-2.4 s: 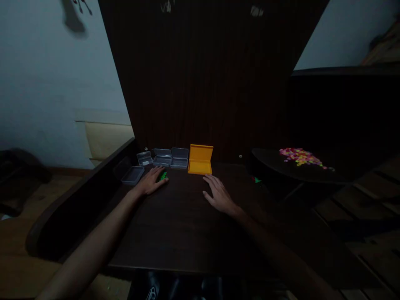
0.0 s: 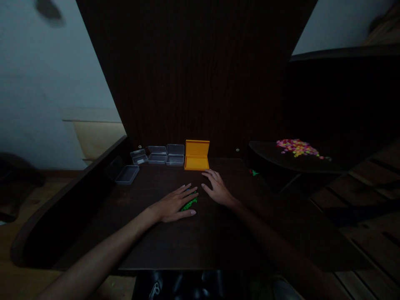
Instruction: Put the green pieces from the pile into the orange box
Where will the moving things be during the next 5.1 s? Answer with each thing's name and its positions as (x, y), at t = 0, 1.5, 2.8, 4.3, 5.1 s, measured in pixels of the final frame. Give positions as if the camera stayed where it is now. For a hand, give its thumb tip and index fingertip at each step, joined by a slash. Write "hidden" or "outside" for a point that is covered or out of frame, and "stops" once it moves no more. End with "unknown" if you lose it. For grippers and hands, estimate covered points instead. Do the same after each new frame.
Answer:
orange hinged box: (197, 156) (197, 156) (198, 159) (199, 162) (198, 166)
right hand: (203, 184)/(200, 175) (203, 183)/(202, 171) (206, 183)/(203, 173) (209, 157)/(207, 161) (208, 161)/(207, 165)

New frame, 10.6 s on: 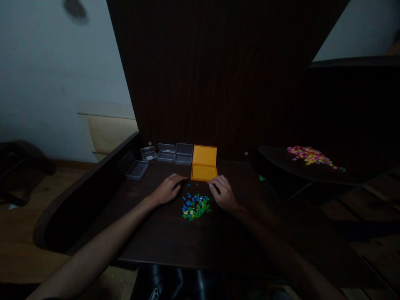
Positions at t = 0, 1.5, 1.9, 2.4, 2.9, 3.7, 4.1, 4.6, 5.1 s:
left hand: (179, 185)/(189, 181) (187, 196)/(199, 188) (184, 186)/(194, 184) (185, 183)/(192, 182) (188, 187)/(195, 186) (189, 190)/(196, 190) (190, 195)/(198, 195) (189, 196)/(196, 199) (191, 200)/(195, 200)
right hand: (211, 184)/(207, 187) (208, 191)/(202, 194) (203, 193)/(197, 195) (189, 213)/(183, 197) (193, 220)/(188, 199) (197, 216)/(192, 195) (202, 207)/(198, 192) (202, 204)/(198, 192) (218, 195)/(207, 195)

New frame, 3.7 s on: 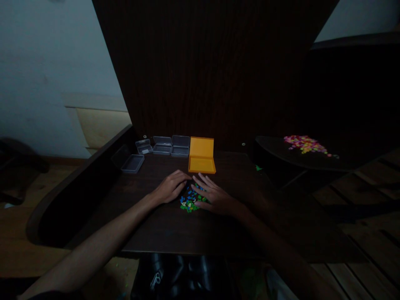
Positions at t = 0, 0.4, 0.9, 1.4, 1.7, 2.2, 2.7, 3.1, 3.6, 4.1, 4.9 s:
small green piece: hidden hidden hidden hidden hidden hidden (210, 186) (210, 180) (207, 168) stops
left hand: (186, 182)/(193, 182) (187, 187)/(195, 187) (186, 188)/(194, 190) (189, 191)/(192, 192) (189, 193)/(192, 192) (191, 192)/(191, 194) (190, 191)/(189, 191) (190, 191)/(188, 193) (184, 192)/(189, 192) (189, 192)/(189, 193) (189, 191)/(189, 192)
right hand: (195, 207)/(190, 187) (199, 198)/(195, 184) (200, 195)/(195, 184) (216, 186)/(204, 186) (216, 188)/(209, 188) (214, 186)/(209, 187) (211, 186)/(207, 187) (212, 181)/(210, 183) (208, 167)/(207, 169) (207, 167)/(205, 168) (212, 188)/(209, 188)

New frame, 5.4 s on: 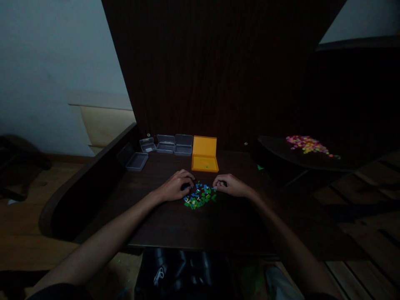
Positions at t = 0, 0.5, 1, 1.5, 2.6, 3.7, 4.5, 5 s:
small green piece: hidden hidden hidden (190, 177) (202, 158) hidden hidden hidden
small green piece: hidden hidden hidden (215, 186) (213, 185) (211, 164) hidden hidden
left hand: (191, 188)/(193, 189) (189, 189)/(190, 189) (191, 188)/(189, 188) (190, 178)/(190, 179) (202, 159)/(199, 162) (199, 185)/(200, 187) (195, 171)/(195, 173) (194, 168)/(193, 166)
right hand: (214, 188)/(214, 189) (216, 188)/(215, 189) (218, 187)/(216, 188) (218, 187)/(215, 188) (217, 185)/(213, 186) (212, 164)/(210, 165) (205, 177)/(200, 179) (203, 182)/(199, 183)

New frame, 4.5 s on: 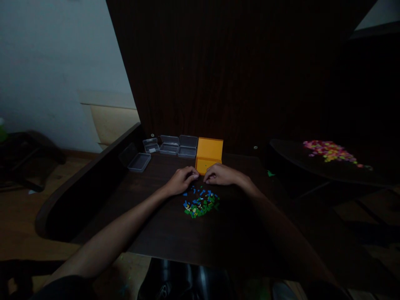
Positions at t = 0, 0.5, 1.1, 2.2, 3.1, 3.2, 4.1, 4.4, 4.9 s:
small green piece: hidden (202, 186) (214, 164) hidden (211, 167) stops
left hand: (198, 176)/(198, 177) (196, 173)/(196, 170) (195, 171)/(197, 170) (194, 166)/(197, 164) (201, 166)/(204, 167) (201, 167)/(204, 168) (198, 164)/(205, 165) (203, 161)/(209, 161) (205, 190)/(206, 192)
right hand: (208, 182)/(203, 184) (206, 187)/(202, 189) (214, 163)/(213, 163) (218, 170)/(215, 170) (219, 196)/(220, 198) (220, 197)/(220, 198) (221, 201)/(220, 200) stops

